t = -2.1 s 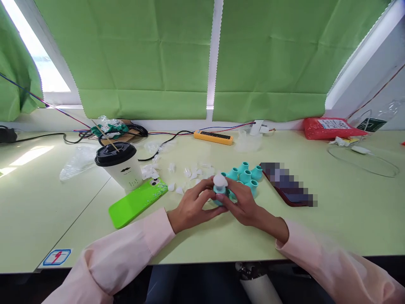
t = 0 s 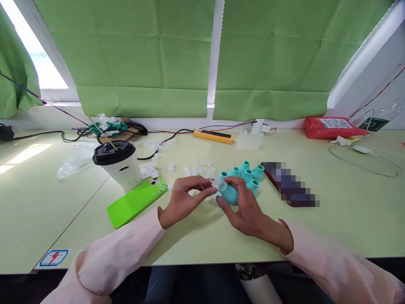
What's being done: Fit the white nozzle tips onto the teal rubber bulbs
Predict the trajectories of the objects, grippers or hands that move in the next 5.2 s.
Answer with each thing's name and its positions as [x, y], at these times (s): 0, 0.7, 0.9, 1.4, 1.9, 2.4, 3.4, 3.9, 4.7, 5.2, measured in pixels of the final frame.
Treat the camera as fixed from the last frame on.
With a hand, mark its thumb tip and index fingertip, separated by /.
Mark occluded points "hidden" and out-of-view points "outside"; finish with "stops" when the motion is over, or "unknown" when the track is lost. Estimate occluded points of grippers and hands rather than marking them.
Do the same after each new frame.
teal rubber bulb: [228, 193] [231, 197] [230, 199] [226, 214] [252, 162] [227, 161] [223, 163] stops
white nozzle tip: [218, 183] [218, 183] [216, 185] [198, 190] [203, 180] [204, 178] [205, 182] [217, 185] [221, 189] [223, 194]
left hand: [215, 191]/[214, 187] [213, 189]/[214, 188] [211, 189]/[210, 187] [208, 181]/[193, 201] [209, 181]/[206, 180] [208, 184]/[206, 172] [209, 187]/[205, 178] [213, 193]/[215, 183] [212, 196]/[216, 196] [215, 203]/[219, 203]
right hand: [219, 197]/[224, 181] [222, 195]/[227, 189] [219, 198]/[224, 190] [219, 217]/[218, 210] [246, 163]/[248, 153] [224, 160]/[229, 161] [220, 158]/[224, 157] [216, 193]/[212, 183] [220, 196]/[219, 193] [221, 200]/[221, 201]

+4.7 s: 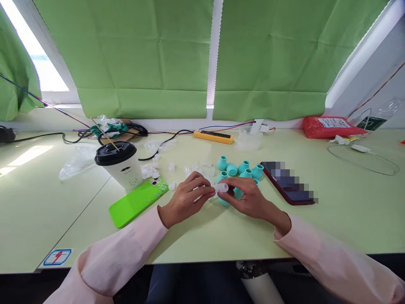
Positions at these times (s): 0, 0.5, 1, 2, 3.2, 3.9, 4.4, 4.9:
white nozzle tip: [221, 187] [223, 192] [223, 192] [221, 193] [219, 194] [222, 186] [209, 192] hidden
left hand: [212, 194]/[216, 195] [215, 201]/[219, 201] [213, 195]/[214, 195] [217, 201]/[216, 202] [210, 193]/[212, 199] [195, 180]/[196, 183] [200, 181]/[205, 175] unknown
right hand: [220, 194]/[219, 192] [222, 199]/[221, 199] [221, 200]/[220, 200] [220, 202]/[218, 201] [218, 202]/[217, 197] [219, 191]/[218, 186] [209, 196]/[211, 190] [211, 194]/[206, 185]

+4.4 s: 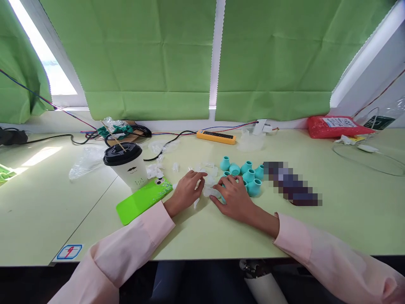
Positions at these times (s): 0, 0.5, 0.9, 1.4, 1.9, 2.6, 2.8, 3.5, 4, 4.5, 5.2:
teal rubber bulb: [224, 197] [224, 197] [224, 197] [228, 193] [227, 187] [228, 186] [231, 183] stops
right hand: [212, 196]/[214, 189] [215, 193]/[209, 184] [216, 198]/[208, 184] [226, 199]/[222, 191] [224, 190]/[221, 178] [228, 187]/[225, 179] [229, 185]/[226, 176] [227, 186]/[223, 178] [221, 198]/[215, 192] [220, 198]/[214, 193] [220, 192]/[216, 183]

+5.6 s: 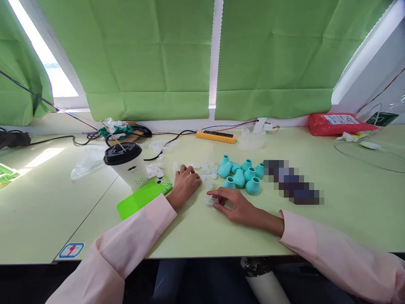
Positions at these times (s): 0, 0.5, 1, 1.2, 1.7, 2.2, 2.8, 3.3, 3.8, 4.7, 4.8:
white nozzle tip: [212, 200] [214, 212] [219, 195] [220, 192] stops
left hand: [201, 181]/[200, 179] [204, 181]/[204, 183] [216, 192]/[217, 191] [216, 191]/[218, 190] [217, 197]/[222, 194] [216, 196]/[223, 193] [216, 196]/[225, 187] [216, 196]/[224, 183] [216, 197]/[228, 185] stops
right hand: [216, 206]/[206, 194] [216, 216]/[208, 210] [219, 194]/[222, 194] [219, 199]/[222, 191] [218, 199]/[217, 191] [218, 200]/[216, 192] [220, 198]/[222, 192] stops

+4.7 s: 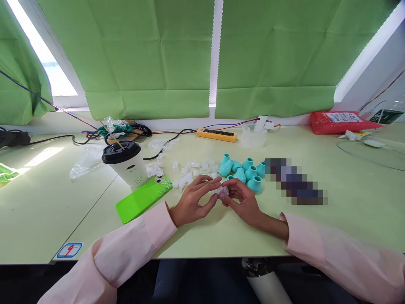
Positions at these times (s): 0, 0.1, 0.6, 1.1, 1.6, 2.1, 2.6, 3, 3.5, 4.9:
left hand: [217, 197]/[226, 185] [217, 198]/[227, 186] [216, 192]/[223, 187] [218, 191]/[222, 189] [214, 187]/[218, 188] [216, 189]/[218, 189] [212, 196]/[219, 192] [211, 198]/[219, 191] [217, 201]/[218, 191] [219, 199]/[221, 187]

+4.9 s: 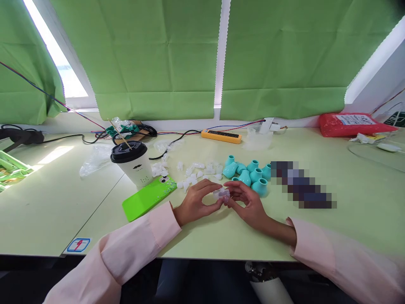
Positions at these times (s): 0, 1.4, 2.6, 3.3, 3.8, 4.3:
teal rubber bulb: [235, 181] [235, 181] [215, 184] [205, 196] stops
white nozzle tip: [223, 194] [228, 201] [230, 198] [227, 195] [223, 199] [222, 198]
left hand: [224, 200]/[226, 189] [205, 180]/[210, 170] [221, 188]/[226, 182] [214, 193]/[217, 191] [216, 206]/[214, 194] [216, 208]/[214, 197]
right hand: [224, 199]/[224, 188] [225, 206]/[226, 198] [229, 204]/[229, 197] [226, 201]/[226, 194] [225, 203]/[220, 197] [222, 204]/[219, 198]

